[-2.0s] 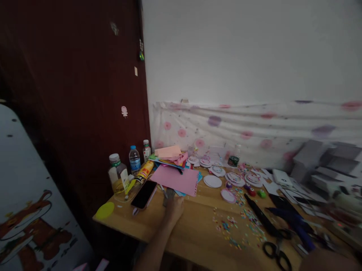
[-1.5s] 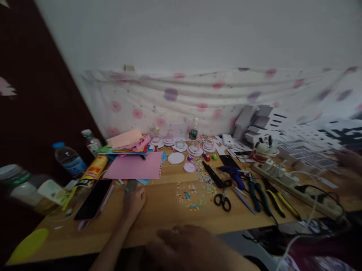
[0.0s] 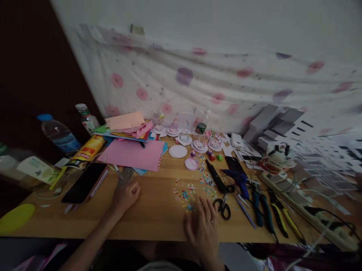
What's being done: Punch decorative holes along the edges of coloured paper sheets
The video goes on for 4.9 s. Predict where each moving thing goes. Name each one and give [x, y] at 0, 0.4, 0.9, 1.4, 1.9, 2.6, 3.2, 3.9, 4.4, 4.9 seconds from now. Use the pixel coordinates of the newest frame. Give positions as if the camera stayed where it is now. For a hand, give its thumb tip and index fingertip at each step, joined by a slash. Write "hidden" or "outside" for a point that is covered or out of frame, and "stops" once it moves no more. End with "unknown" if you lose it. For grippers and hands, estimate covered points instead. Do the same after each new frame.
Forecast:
round white paper ornament with wavy pink trim: [191, 163] [191, 163] [191, 163] [192, 164] [188, 172] [169, 217] [154, 247] [150, 206] [145, 218] [142, 224]
left hand: [136, 185]/[133, 194] [135, 186]/[133, 195] [173, 170]/[172, 159] [191, 169]/[188, 153] [187, 180]/[180, 155] [153, 192]/[160, 184] [140, 215]/[157, 206] [159, 202]/[157, 190] [151, 199]/[151, 188] [153, 200]/[152, 190]
right hand: [188, 214]/[195, 201] [190, 214]/[193, 204] [196, 214]/[199, 207] [197, 216]/[197, 210] [211, 197]/[209, 191] [178, 200]/[178, 194] [153, 217]/[149, 214] [149, 212]/[144, 209] [147, 215]/[142, 215] [145, 216]/[143, 220]

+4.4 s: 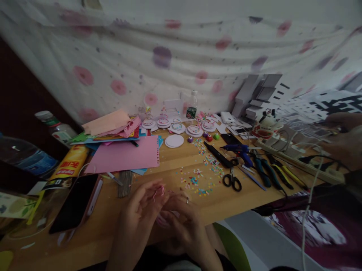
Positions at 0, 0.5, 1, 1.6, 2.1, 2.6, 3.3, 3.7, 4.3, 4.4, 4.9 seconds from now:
round white paper ornament with wavy pink trim: [162, 217] [160, 224] [166, 223] [166, 206] [166, 199] [165, 200] [163, 199] [164, 200] [170, 200] [170, 199] [173, 200]
left hand: [163, 194]/[159, 183] [165, 195]/[161, 185] [163, 184]/[166, 185] [163, 182]/[165, 184] [152, 178]/[158, 179] [160, 186]/[163, 184] [157, 185]/[159, 187] [158, 188]/[161, 185] [165, 187]/[166, 190] [164, 188]/[165, 191] [169, 190]/[167, 197]
right hand: [163, 213]/[157, 215] [161, 214]/[160, 220] [168, 207]/[161, 208] [167, 207]/[165, 208] [179, 192]/[176, 186] [173, 194]/[166, 194] [169, 199]/[167, 191] [173, 197]/[167, 195] [178, 193]/[174, 192] stops

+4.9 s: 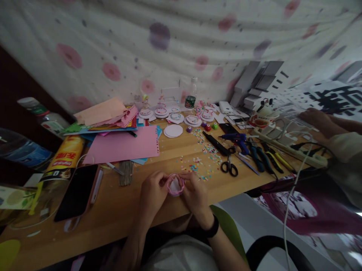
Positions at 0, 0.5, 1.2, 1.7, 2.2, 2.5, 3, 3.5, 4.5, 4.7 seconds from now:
round white paper ornament with wavy pink trim: [175, 186] [170, 182] [167, 181] [164, 182] [165, 181] [170, 180] stops
left hand: [171, 177]/[170, 184] [165, 173]/[163, 183] [170, 190]/[161, 165] [168, 189]/[160, 167] [169, 188]/[161, 167] [170, 191]/[161, 168] [163, 170]/[165, 168] [173, 171]/[175, 169] [170, 167]/[170, 168] [174, 171]/[177, 170]
right hand: [180, 178]/[178, 179] [183, 178]/[180, 171] [177, 179]/[171, 177] [164, 171]/[162, 173] [172, 169]/[168, 171] [180, 175]/[178, 169] [181, 176]/[175, 171] [180, 186]/[182, 172] stops

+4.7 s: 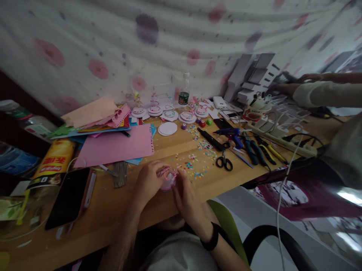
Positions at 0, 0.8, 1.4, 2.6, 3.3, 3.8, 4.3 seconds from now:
left hand: [169, 169]/[172, 168] [131, 171]/[135, 182] [138, 173]/[133, 168] [164, 186]/[159, 165] [165, 186]/[156, 164] unknown

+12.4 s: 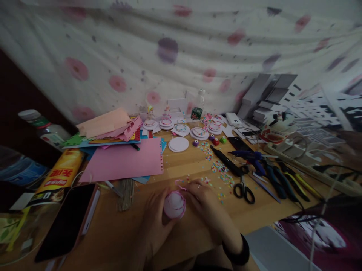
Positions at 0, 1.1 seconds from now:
right hand: [184, 191]/[180, 195] [190, 198]/[179, 185]

